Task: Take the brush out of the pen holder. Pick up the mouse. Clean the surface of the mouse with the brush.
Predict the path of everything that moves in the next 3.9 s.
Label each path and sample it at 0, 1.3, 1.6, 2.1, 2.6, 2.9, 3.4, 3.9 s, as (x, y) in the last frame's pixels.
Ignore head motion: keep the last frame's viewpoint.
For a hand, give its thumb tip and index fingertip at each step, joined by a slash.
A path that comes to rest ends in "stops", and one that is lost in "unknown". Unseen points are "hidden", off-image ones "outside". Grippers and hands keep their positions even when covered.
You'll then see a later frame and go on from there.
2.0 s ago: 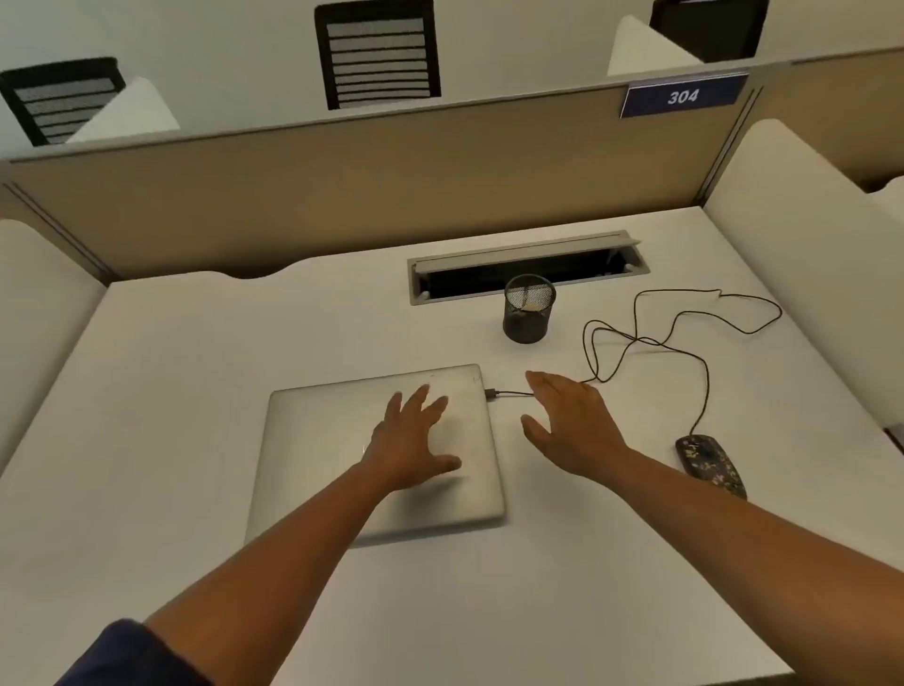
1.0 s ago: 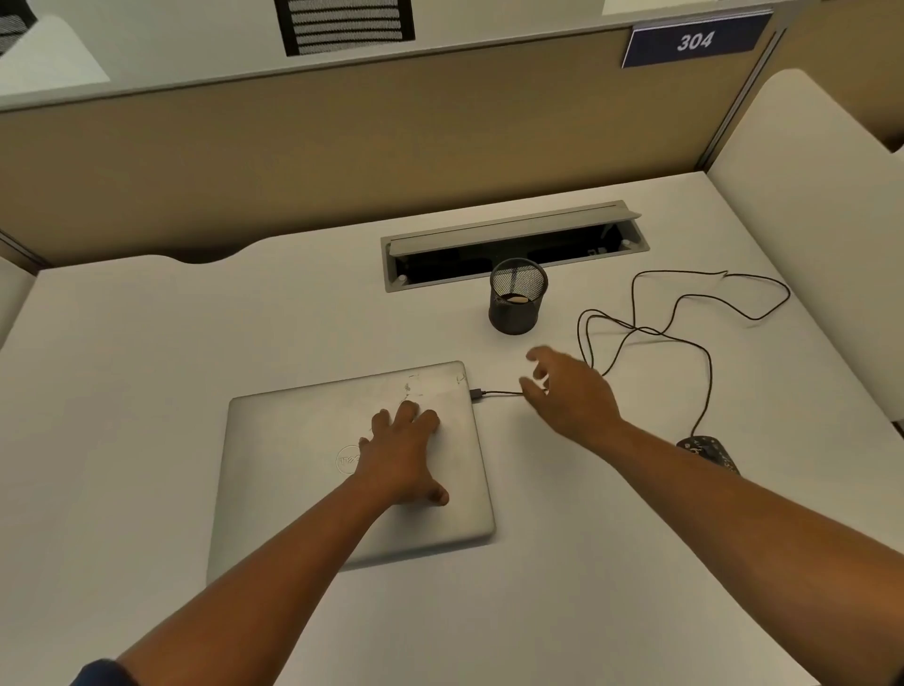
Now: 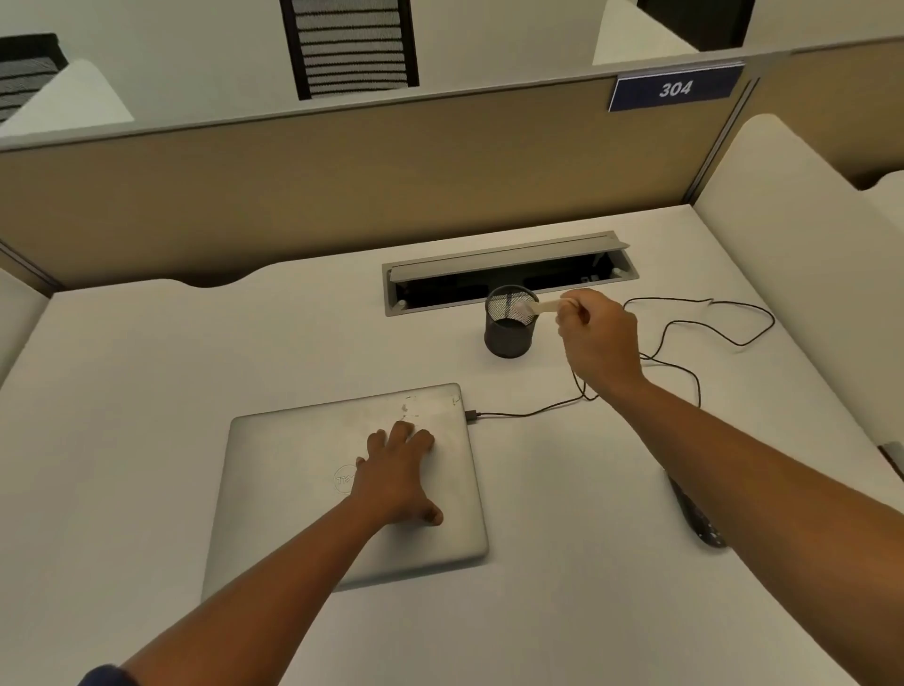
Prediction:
small wooden-handled brush: (551, 306) (878, 527) (873, 526) outside outside outside outside outside
black wired computer mouse: (698, 515) (698, 515) (715, 505) (751, 570) outside outside outside outside
left hand: (440, 522)/(429, 444) (742, 576)/(680, 439) (734, 562)/(680, 437) (752, 642)/(741, 487) outside/(783, 680) outside outside outside
right hand: (570, 299)/(561, 306) outside/(882, 527) (882, 522)/(861, 513) (892, 571)/(890, 566) outside outside outside outside

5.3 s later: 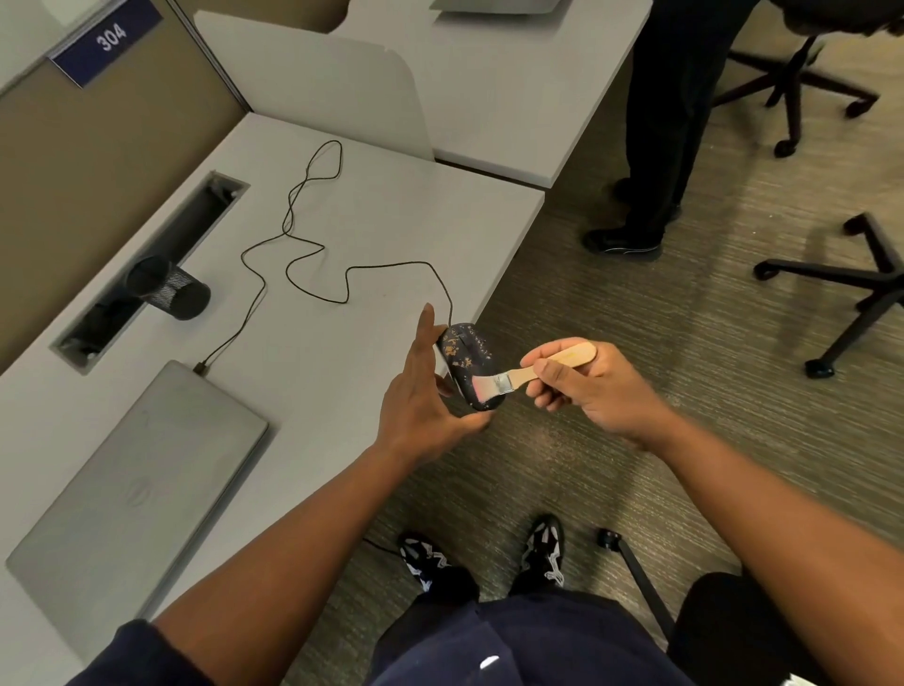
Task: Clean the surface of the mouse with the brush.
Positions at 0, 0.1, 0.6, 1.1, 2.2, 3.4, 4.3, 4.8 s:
small wooden-handled brush: (534, 372) (536, 375) (551, 380) (505, 384) (524, 385) (524, 381) (548, 350) (569, 347)
left hand: (497, 419)/(431, 306) (498, 420)/(432, 308) (503, 418)/(435, 308) (505, 421)/(446, 309) (504, 423)/(443, 312) (509, 421)/(452, 312) (511, 418)/(459, 312) (510, 415)/(461, 314)
right hand: (539, 366)/(523, 366) (541, 370)/(526, 370) (549, 381)/(539, 379) (501, 390)/(493, 387) (517, 391)/(510, 394) (520, 382)/(511, 384) (543, 343)/(534, 347) (563, 340)/(551, 344)

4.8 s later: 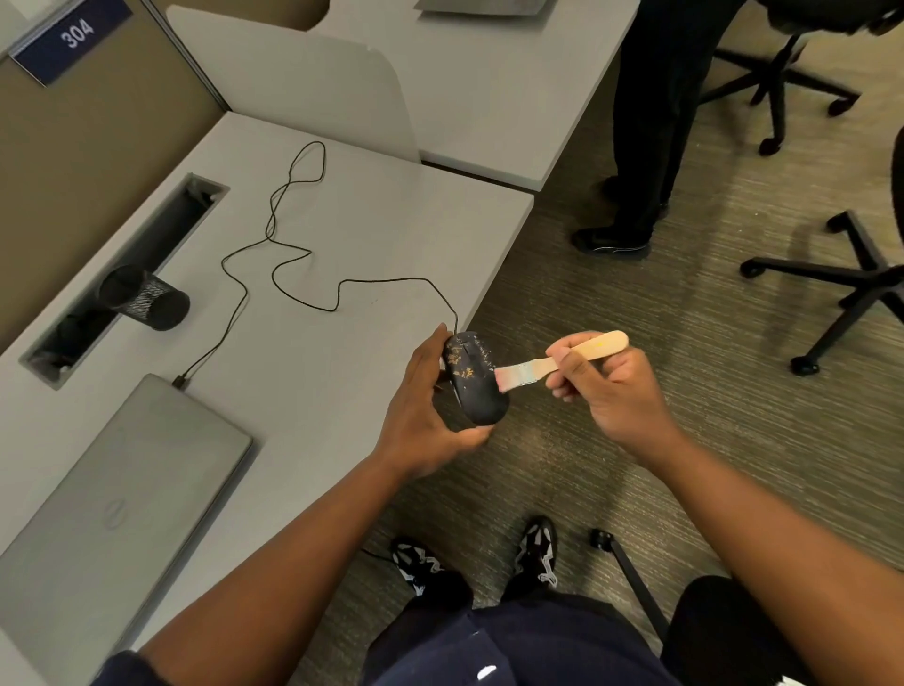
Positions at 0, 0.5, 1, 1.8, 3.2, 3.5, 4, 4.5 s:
small wooden-handled brush: (561, 362) (568, 368) (559, 363) (557, 379) (546, 395) (541, 397) (561, 386) (547, 368)
black wired computer mouse: (475, 378) (468, 374) (465, 380) (471, 388) (483, 394) stops
left hand: (502, 432)/(450, 326) (496, 424)/(433, 324) (491, 433)/(433, 331) (487, 448)/(448, 336) (501, 454)/(464, 344) (502, 453)/(464, 343) (496, 453)/(443, 324) (499, 450)/(444, 316)
right hand: (555, 356)/(542, 359) (566, 359)/(552, 361) (559, 356)/(543, 354) (555, 385)/(542, 377) (568, 380)/(548, 385) (566, 381)/(544, 388) (574, 361)/(554, 377) (552, 352)/(538, 358)

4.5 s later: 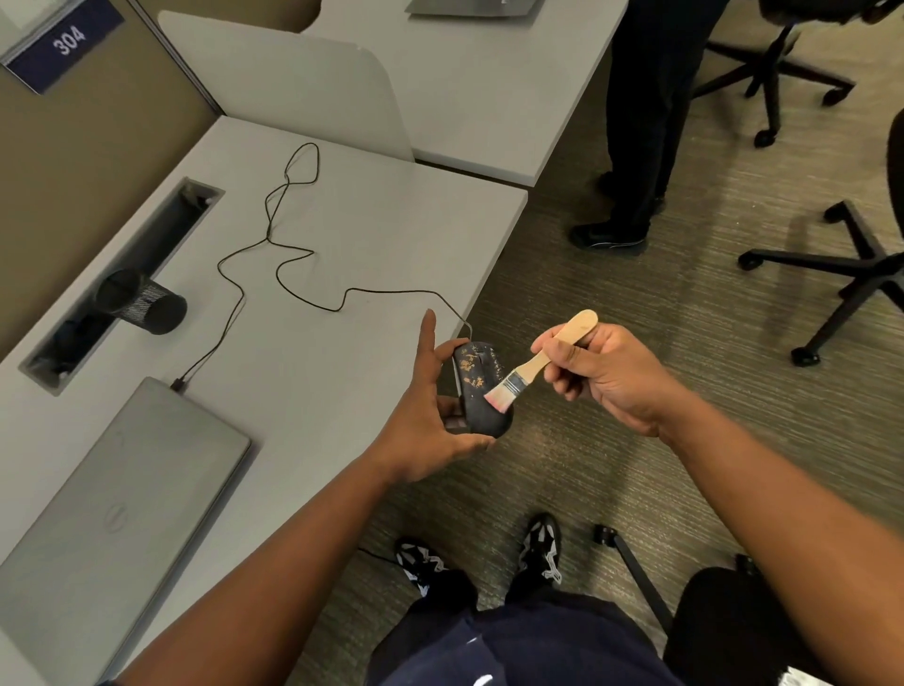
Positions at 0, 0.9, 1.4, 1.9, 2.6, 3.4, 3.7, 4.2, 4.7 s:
small wooden-handled brush: (541, 361) (556, 335) (558, 330) (578, 332) (519, 369) (537, 361) (560, 354) (523, 359) (525, 345)
black wired computer mouse: (482, 389) (494, 395) (496, 398) (492, 398) (486, 401) (489, 411) (486, 409) (489, 414) (494, 421)
left hand: (496, 443)/(438, 311) (501, 455)/(456, 316) (501, 456)/(461, 321) (501, 452)/(460, 319) (495, 457)/(453, 321) (494, 460)/(454, 320) (494, 456)/(447, 319) (495, 459)/(455, 319) (496, 468)/(463, 326)
right hand: (546, 344)/(533, 351) (559, 326)/(549, 329) (561, 322)/(550, 323) (581, 322)/(576, 323) (520, 356)/(507, 364) (538, 342)/(530, 352) (562, 332)/(552, 344) (516, 346)/(509, 358) (521, 333)/(515, 343)

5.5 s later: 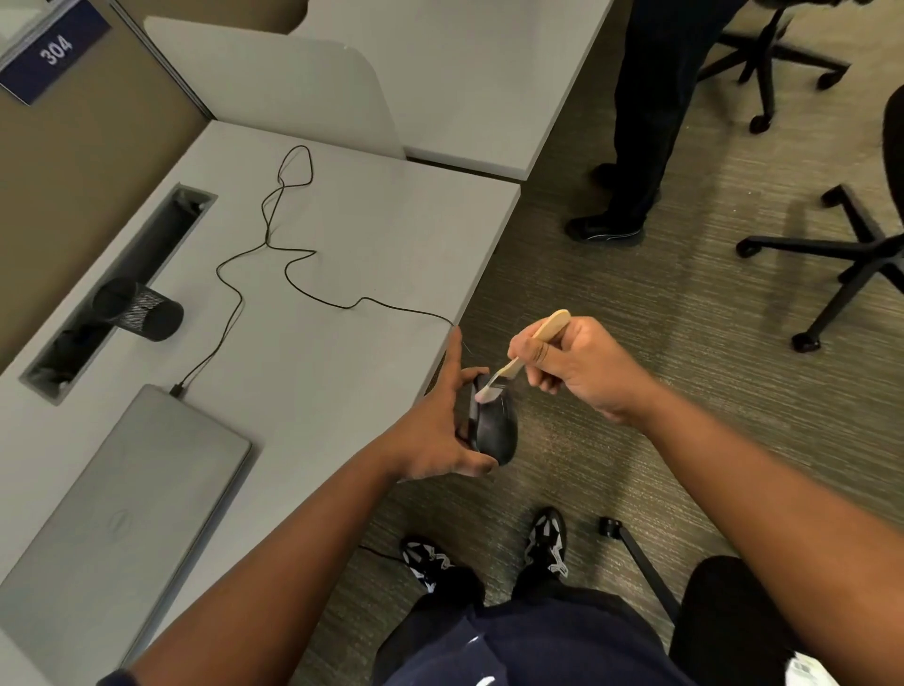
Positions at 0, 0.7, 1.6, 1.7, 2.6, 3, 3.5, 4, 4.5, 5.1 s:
small wooden-handled brush: (523, 356) (542, 345) (554, 348) (555, 356) (537, 361) (540, 345) (545, 332) (533, 361) (534, 360) (524, 361)
left hand: (498, 467)/(463, 326) (495, 478)/(462, 336) (491, 482)/(462, 343) (490, 478)/(463, 342) (494, 487)/(465, 348) (498, 472)/(462, 337) (504, 465)/(461, 327) (501, 462)/(458, 323) (501, 455)/(458, 320) (499, 455)/(459, 318)
right hand: (511, 342)/(509, 355) (536, 335)/(532, 345) (555, 345)/(545, 348) (554, 347)/(545, 355) (538, 349)/(527, 357) (536, 331)/(530, 340) (534, 323)/(533, 328) (514, 353)/(518, 361) (531, 348)/(522, 353) (517, 342)/(511, 357)

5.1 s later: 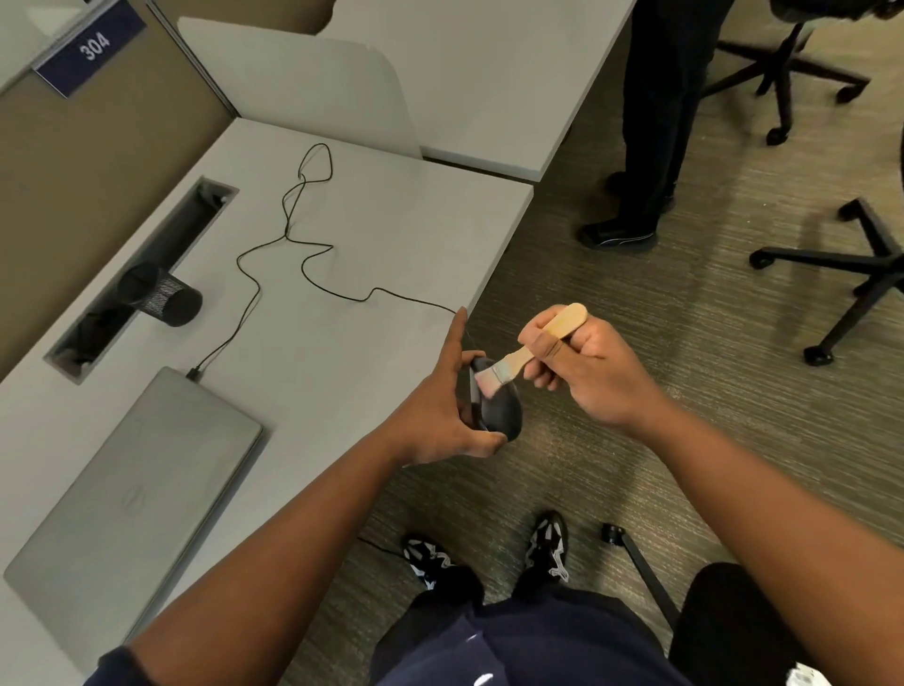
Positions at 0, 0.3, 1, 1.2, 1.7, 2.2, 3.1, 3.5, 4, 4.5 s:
small wooden-handled brush: (531, 349) (522, 362) (527, 343) (536, 335) (550, 328) (566, 325) (557, 341) (554, 337) (543, 336) (545, 323)
left hand: (503, 442)/(469, 307) (502, 441)/(461, 306) (503, 448)/(469, 306) (502, 452)/(469, 309) (500, 445)/(457, 308) (499, 448)/(472, 320) (501, 441)/(487, 341) (497, 438)/(479, 338) (495, 450)/(491, 354) (496, 456)/(492, 357)
right hand: (525, 331)/(519, 345) (518, 342)/(514, 354) (523, 324)/(518, 335) (534, 319)/(526, 329) (551, 318)/(543, 323) (566, 308)/(560, 315) (561, 329)/(548, 336) (547, 314)/(542, 330) (531, 324)/(533, 330) (537, 318)/(539, 320)

